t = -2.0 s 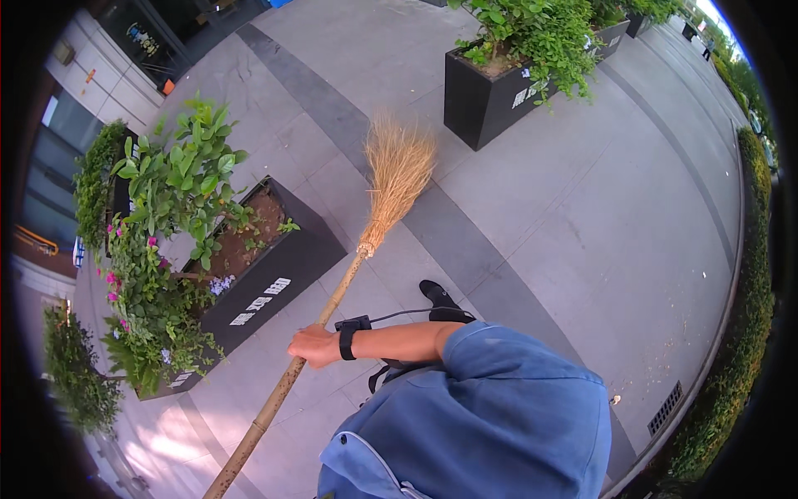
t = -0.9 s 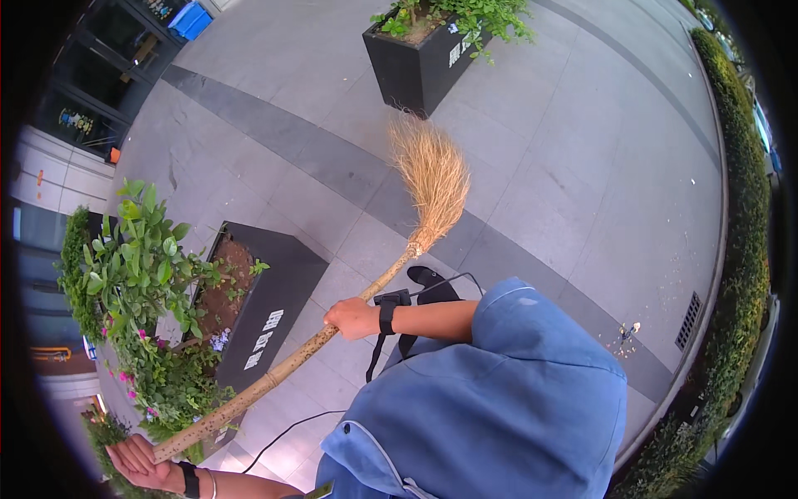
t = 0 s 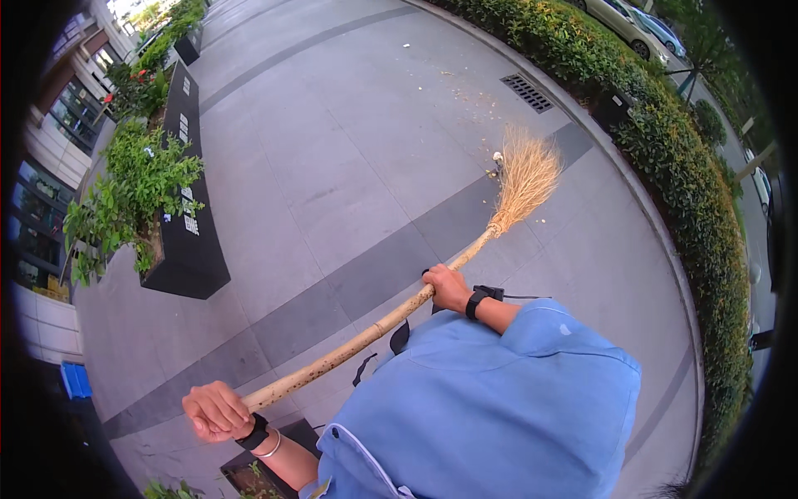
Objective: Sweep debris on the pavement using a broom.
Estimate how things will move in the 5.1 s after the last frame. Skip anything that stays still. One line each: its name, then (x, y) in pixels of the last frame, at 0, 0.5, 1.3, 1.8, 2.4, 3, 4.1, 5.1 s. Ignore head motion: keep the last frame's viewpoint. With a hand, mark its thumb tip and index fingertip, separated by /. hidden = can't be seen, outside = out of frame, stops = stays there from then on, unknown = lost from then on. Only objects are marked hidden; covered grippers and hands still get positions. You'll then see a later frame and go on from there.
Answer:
straw broom with bamboo handle: (464, 257) (498, 191) (387, 85) (359, 129) (315, 49) (312, 8) (390, 22) outside
left hand: (197, 416)/(206, 421) (345, 128)/(317, 152) (220, 91)/(213, 115) (295, 53)/(286, 67) (198, 21)/(196, 31) (209, 11)/(206, 21) outside outside
right hand: (435, 289)/(428, 285) (459, 242)/(459, 241) (383, 146)/(381, 145) (396, 181)/(395, 180) (292, 92)/(289, 92) (307, 44)/(305, 43) (388, 63)/(387, 64) (363, 25)/(361, 24)

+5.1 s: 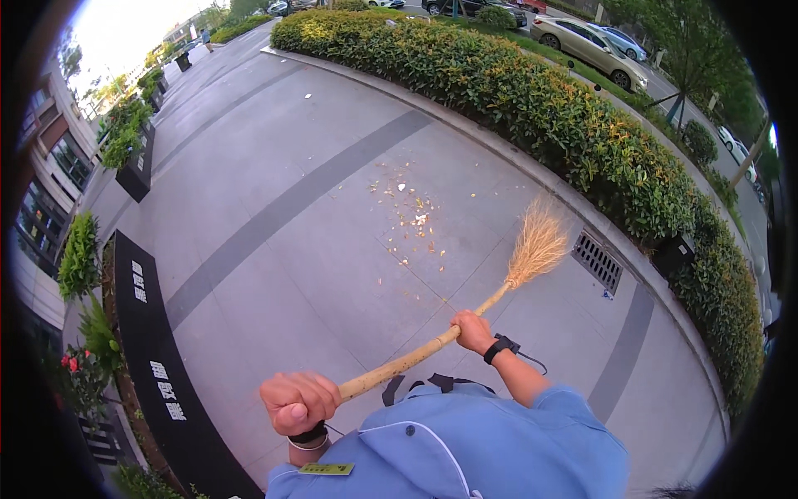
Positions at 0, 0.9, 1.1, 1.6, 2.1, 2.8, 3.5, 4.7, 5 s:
straw broom with bamboo handle: (481, 308) (582, 259) (543, 210) (431, 150) (405, 231) (333, 140) (295, 179) (256, 112) (253, 110)
pile of yellow scraps and paper bits: (414, 218) (414, 218) (414, 218) (414, 218) (414, 218) (414, 218) (414, 218) (268, 84) (319, 120)
left hand: (302, 409)/(294, 415) (530, 201)/(511, 209) (484, 182)/(473, 196) (372, 158)/(357, 187) (298, 197)/(283, 217) (263, 144)/(257, 161) (211, 161)/(207, 178) (191, 121)/(186, 131) (174, 120)/(170, 129)
right hand: (458, 331)/(455, 329) (545, 286)/(546, 286) (508, 245)/(508, 245) (402, 199)/(399, 197) (426, 264)/(424, 263) (342, 184)/(342, 185) (339, 211)/(338, 211) (261, 148)/(260, 148) (258, 148)/(256, 147)

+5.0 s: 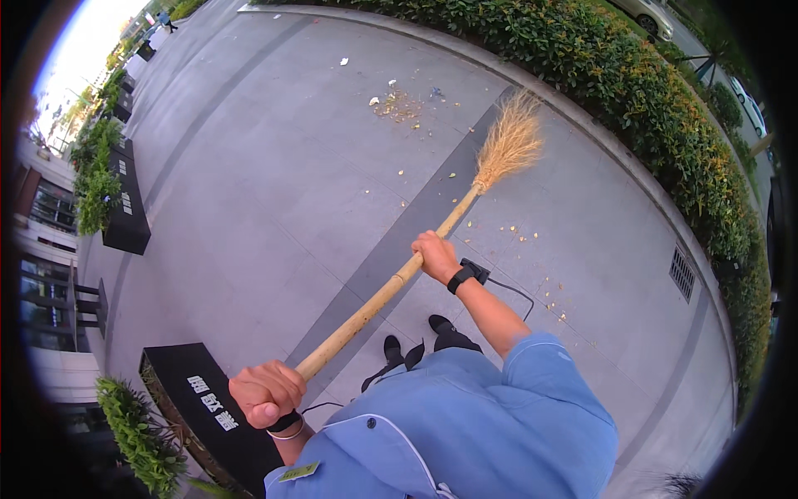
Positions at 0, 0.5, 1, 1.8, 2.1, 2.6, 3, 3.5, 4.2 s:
straw broom with bamboo handle: (451, 221) (472, 380) (366, 299) (500, 350) (517, 409) (582, 312) (508, 172) (534, 94) (529, 80)
left hand: (276, 403)/(267, 406) (384, 384)/(358, 378) (172, 425)/(176, 429) (231, 384)/(223, 368) (499, 391)/(472, 373) (500, 293)/(468, 300) (429, 285)/(403, 311) (422, 74)/(394, 95) (502, 4)/(490, 18)
right hand: (425, 256)/(421, 256) (483, 376)/(482, 377) (322, 326)/(321, 327) (447, 335)/(446, 332) (509, 394)/(511, 392) (531, 308)/(530, 307) (455, 206)/(450, 207) (501, 141)/(500, 141) (529, 127)/(529, 126)

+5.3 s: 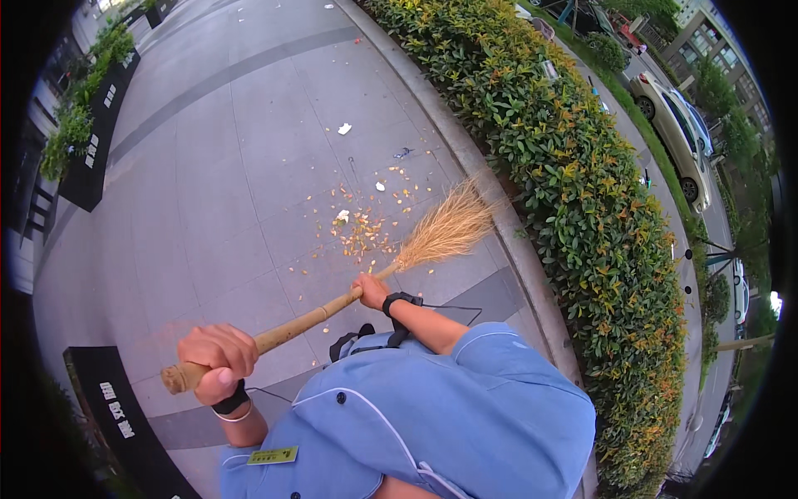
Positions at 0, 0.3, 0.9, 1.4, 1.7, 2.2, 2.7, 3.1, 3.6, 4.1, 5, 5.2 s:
straw broom with bamboo handle: (378, 277) (362, 208) (395, 110) (352, 25) (374, 15) (411, 39) (434, 18) (435, 12) (446, 8) (449, 74) (532, 272) (526, 292)
clear plastic cup: (549, 71) (549, 71) (549, 71) (549, 71) (549, 71) (547, 62) (541, 63) (513, 30) (410, 15) (332, 32) stops
left hand: (211, 385)/(201, 387) (245, 359)/(239, 377) (276, 30)/(267, 57) (311, 6)/(308, 18) outside/(319, 5) outside outside outside outside (536, 48)/(532, 57) (706, 250)/(698, 243) (690, 215)/(682, 211)
right hand: (354, 290)/(352, 290) (330, 246)/(328, 247) (389, 159)/(380, 148) (505, 223)/(506, 225) (522, 184)/(522, 181) (541, 83)/(549, 78) (541, 87)/(550, 77) (512, 62)/(517, 52) (429, 25)/(425, 36) (438, 125)/(420, 110) (552, 277)/(555, 279) (524, 298)/(528, 302)

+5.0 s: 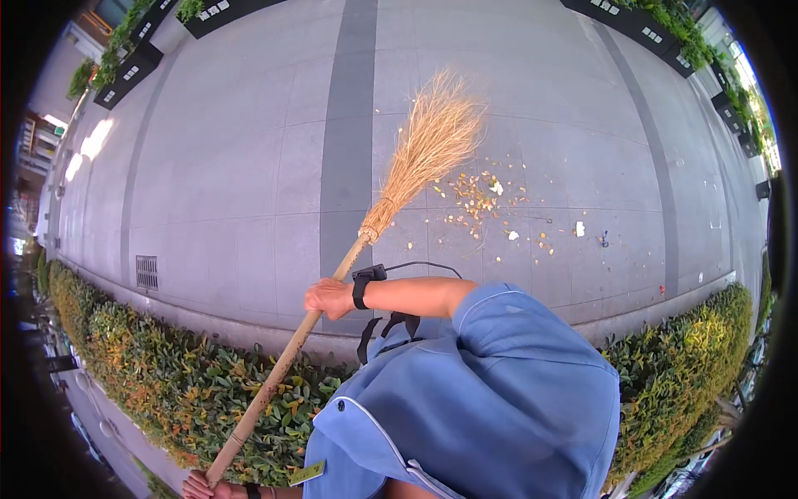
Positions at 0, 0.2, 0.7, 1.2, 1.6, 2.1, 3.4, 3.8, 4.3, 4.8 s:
straw broom with bamboo handle: (348, 261) (331, 237) (473, 255) (491, 261) (299, 330) (359, 347) (516, 186) (569, 112) (610, 112) (655, 110)
left hand: (183, 495)/(201, 498) outside (286, 325)/(296, 347) (297, 310)/(304, 327) (168, 485)/(185, 493) (98, 395)/(109, 402) (265, 103)/(273, 123) (331, 15)/(336, 30) outside outside
right hand: (327, 307)/(321, 306) (327, 274)/(321, 275) (469, 262)/(466, 260) (510, 251)/(507, 246) (329, 317)/(324, 317) (355, 360)/(349, 361) (481, 213)/(475, 211) (525, 135)/(525, 133) (560, 126)/(556, 123) (611, 119)/(612, 117)

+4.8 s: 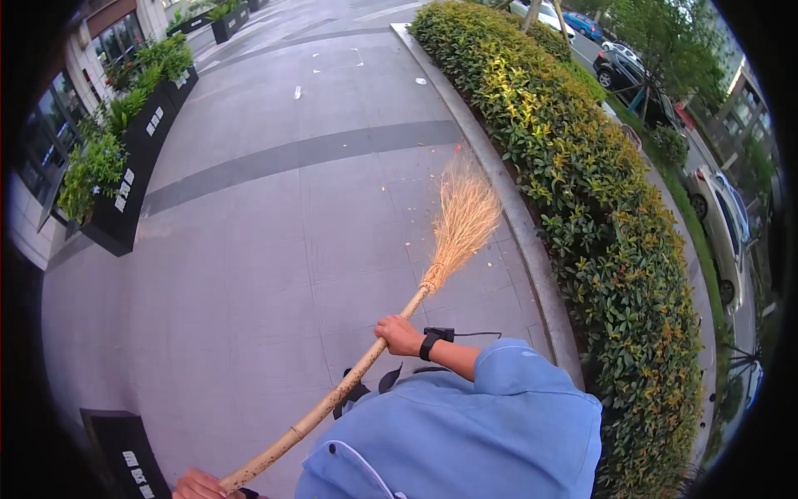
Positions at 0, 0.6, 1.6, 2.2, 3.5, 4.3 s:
straw broom with bamboo handle: (410, 307) (400, 346) (366, 100) (312, 154) (313, 56) (289, 90)
left hand: outside (250, 250)/(247, 245) (201, 87)/(197, 97) (227, 65)/(225, 76) (211, 33)/(207, 42) (228, 41)/(223, 47)
right hand: (388, 341)/(385, 339) (416, 363)/(416, 359) (346, 153)/(345, 150) (339, 215)/(340, 212) (305, 90)/(302, 89) (280, 131)/(279, 131)

